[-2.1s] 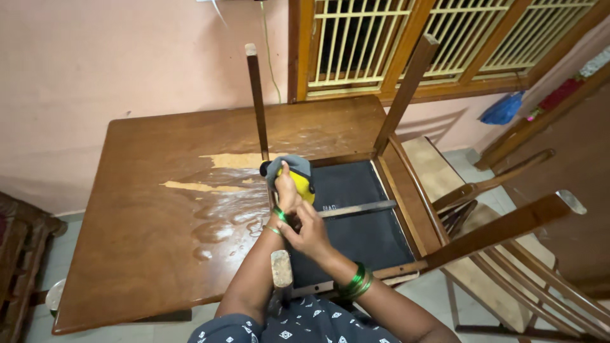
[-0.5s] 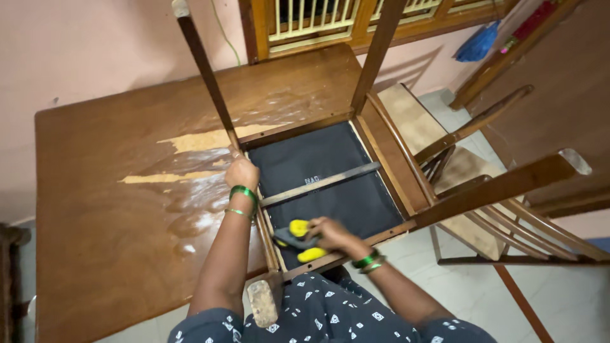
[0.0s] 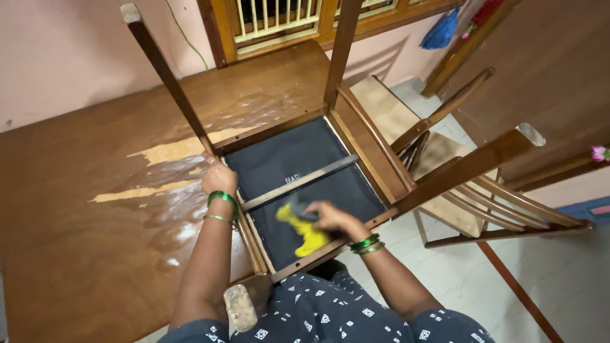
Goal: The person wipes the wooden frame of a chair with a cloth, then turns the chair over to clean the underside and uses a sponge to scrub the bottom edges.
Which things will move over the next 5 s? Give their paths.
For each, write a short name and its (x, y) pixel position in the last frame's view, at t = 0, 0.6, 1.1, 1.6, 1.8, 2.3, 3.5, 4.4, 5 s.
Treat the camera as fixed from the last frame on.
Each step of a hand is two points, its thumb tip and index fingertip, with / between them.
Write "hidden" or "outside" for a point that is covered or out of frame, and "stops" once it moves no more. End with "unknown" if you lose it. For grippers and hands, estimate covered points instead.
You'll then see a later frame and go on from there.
grey and yellow cleaning cloth: (302, 225) (292, 203) (347, 177) (328, 177) (344, 169) (327, 188) (322, 142) (264, 160) (278, 141)
right hand: (316, 213)/(311, 204) (306, 206)/(301, 204) (359, 179)/(355, 167) (344, 181)/(341, 166) (351, 179)/(351, 173) (345, 185)/(342, 182) (315, 157)/(312, 154) (284, 148)/(277, 139) (273, 150)/(275, 140)

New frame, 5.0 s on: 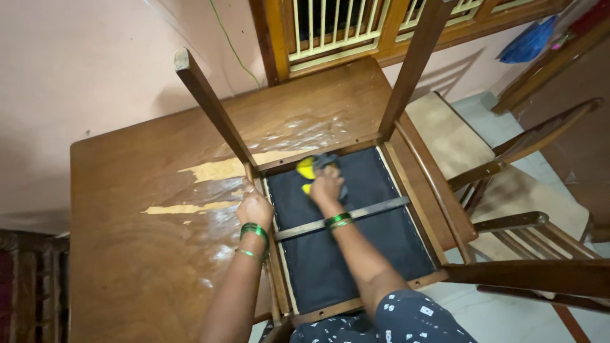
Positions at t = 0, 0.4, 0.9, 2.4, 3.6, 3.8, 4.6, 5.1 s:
grey and yellow cleaning cloth: (319, 172) (289, 215) (317, 195) (281, 239) (298, 305) (341, 291) (332, 294) (325, 274)
left hand: (260, 199)/(239, 178) (260, 201)/(239, 180) (263, 203)/(239, 182) (264, 197)/(245, 182) (265, 243)/(254, 238) (265, 243)/(249, 228) (260, 232)/(244, 210) (260, 227)/(244, 206)
right hand: (313, 183)/(317, 171) (300, 211)/(292, 199) (316, 209)/(317, 203) (293, 265)/(283, 255) (330, 313)/(311, 316) (380, 287)/(363, 288) (354, 305)/(342, 304) (320, 308)/(319, 299)

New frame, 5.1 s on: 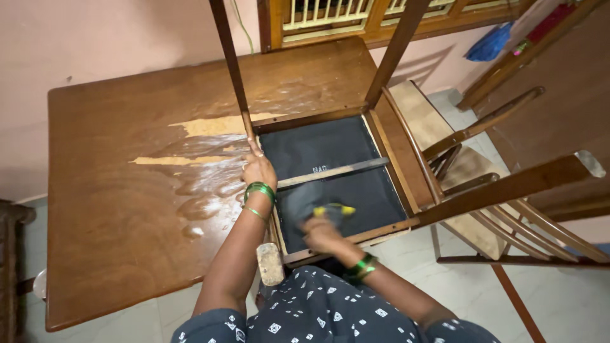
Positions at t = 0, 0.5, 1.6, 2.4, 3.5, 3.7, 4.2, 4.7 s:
grey and yellow cleaning cloth: (313, 207) (366, 178) (370, 182) (346, 186) (374, 125) (360, 135) (343, 125) (301, 130)
left hand: (260, 159)/(246, 138) (260, 159)/(245, 136) (264, 159)/(248, 132) (269, 159)/(247, 131) (275, 158)/(249, 130) (271, 159)/(250, 131) stops
right hand: (308, 235)/(308, 228) (356, 193)/(362, 176) (364, 175)/(376, 170) (350, 185)/(352, 169) (368, 139)/(378, 125) (339, 154)/(345, 143) (344, 136)/(348, 137) (282, 142)/(290, 131)

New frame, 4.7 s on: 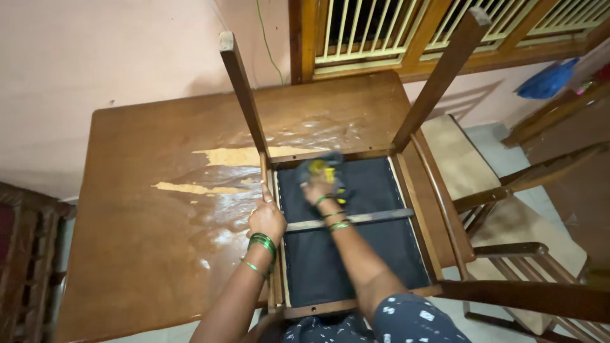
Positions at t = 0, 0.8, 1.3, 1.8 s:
grey and yellow cleaning cloth: (322, 173) (382, 180) (382, 193) (306, 234)
left hand: (281, 211)/(258, 182) (284, 209)/(262, 180) (289, 211)/(262, 179) (294, 212)/(264, 180)
right hand: (300, 185)/(310, 173) (349, 198)/(357, 187) (389, 196)/(397, 186) (320, 240)/(318, 226)

